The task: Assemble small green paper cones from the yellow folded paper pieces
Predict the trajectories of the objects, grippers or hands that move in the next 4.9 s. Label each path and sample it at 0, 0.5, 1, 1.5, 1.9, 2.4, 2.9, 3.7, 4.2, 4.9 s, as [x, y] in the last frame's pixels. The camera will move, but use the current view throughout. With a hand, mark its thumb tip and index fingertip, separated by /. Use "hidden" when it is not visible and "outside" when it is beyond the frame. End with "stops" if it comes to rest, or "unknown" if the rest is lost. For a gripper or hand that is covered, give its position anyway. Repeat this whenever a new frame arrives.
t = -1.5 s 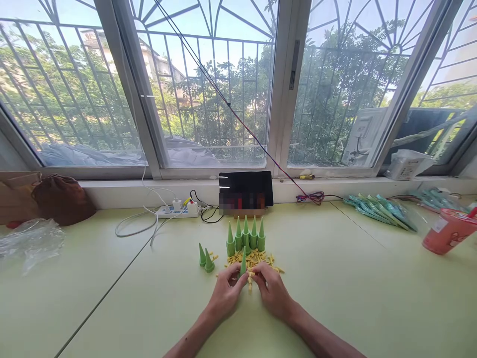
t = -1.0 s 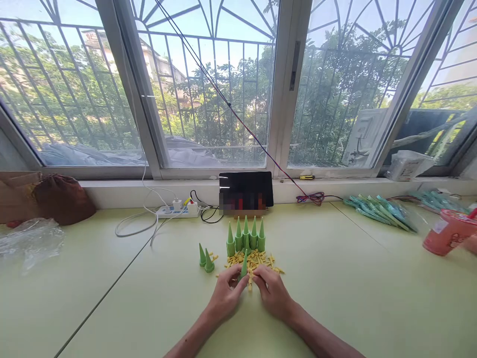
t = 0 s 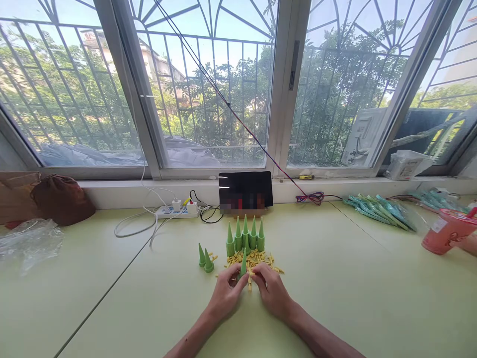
right hand: [254, 273]/[252, 280] [254, 274]/[254, 284] [255, 273]/[254, 284] [254, 274]/[251, 278] [255, 274]/[253, 282] [255, 273]/[255, 285] [256, 272]/[257, 287] [254, 274]/[253, 283] [255, 274]/[256, 289] [253, 274]/[251, 279]

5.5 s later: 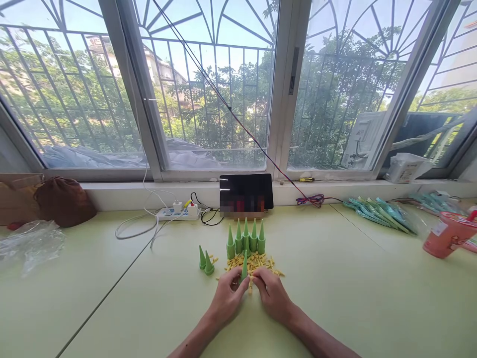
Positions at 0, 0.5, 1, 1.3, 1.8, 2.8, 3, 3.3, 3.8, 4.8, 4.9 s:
left hand: [251, 276]/[252, 280] [250, 275]/[250, 283] [250, 276]/[249, 284] [250, 277]/[247, 287] [251, 279]/[246, 289] [253, 280]/[249, 288] [253, 281]/[248, 289] [252, 281]/[248, 290] [252, 280]/[242, 291] stops

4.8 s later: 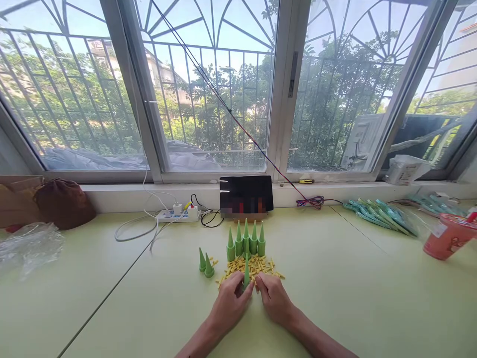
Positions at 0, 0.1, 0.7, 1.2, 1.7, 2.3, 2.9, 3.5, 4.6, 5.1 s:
left hand: [251, 281]/[244, 294] [251, 281]/[244, 294] [251, 280]/[244, 293] [250, 278]/[243, 291] [251, 280]/[246, 291] [251, 282]/[244, 293] [250, 282]/[244, 293] [253, 281]/[247, 291] [252, 277]/[252, 280] [251, 274]/[250, 281]
right hand: [257, 276]/[259, 294] [257, 276]/[259, 294] [257, 276]/[259, 294] [255, 277]/[256, 293] [255, 277]/[256, 292] [255, 277]/[259, 293] [256, 277]/[262, 292] [255, 276]/[260, 293] [254, 278]/[250, 283] [253, 278]/[250, 283]

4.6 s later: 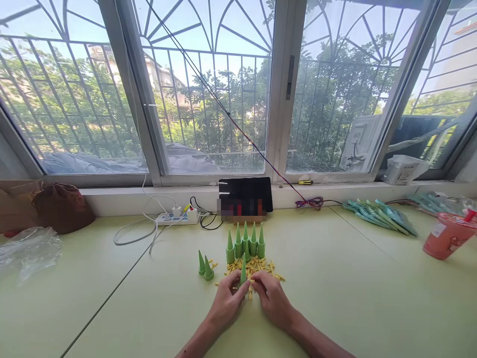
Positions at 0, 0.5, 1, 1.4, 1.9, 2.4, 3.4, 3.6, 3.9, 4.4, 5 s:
left hand: [252, 279]/[252, 283] [250, 276]/[250, 283] [251, 279]/[253, 286] [251, 281]/[252, 286] [251, 282]/[249, 291] [251, 283]/[242, 295] [251, 278]/[251, 287] [252, 279]/[252, 287] [252, 280]/[253, 288] [252, 282]/[251, 291] [255, 283]/[253, 293]
right hand: [254, 280]/[251, 286] [253, 280]/[250, 286] [254, 281]/[252, 289] [254, 281]/[253, 292] [254, 282]/[257, 296] [255, 282]/[260, 298] [254, 281]/[250, 285] [255, 281]/[252, 286] [255, 281]/[254, 289] [257, 280]/[257, 293] [259, 279]/[260, 295]

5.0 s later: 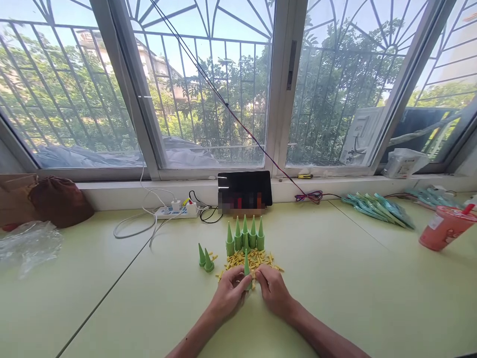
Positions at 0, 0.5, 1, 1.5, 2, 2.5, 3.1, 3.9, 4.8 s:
small yellow folded paper piece: [254, 275] [254, 275] [254, 282] [254, 284] [257, 285] [256, 284] [258, 287] [256, 284] [269, 261]
left hand: [254, 274]/[252, 283] [253, 272]/[258, 279] [253, 272]/[260, 269] [253, 274]/[262, 272] [256, 276]/[261, 281] [256, 277]/[261, 280] [256, 277]/[263, 281] [254, 275]/[263, 275] [246, 267]/[245, 269]
right hand: [258, 271]/[259, 286] [255, 276]/[256, 284] [252, 280]/[255, 291] [252, 281]/[254, 291] [256, 281]/[259, 294] [255, 282]/[260, 296] [257, 283]/[260, 298] [253, 282]/[258, 296] [267, 264]/[265, 275]

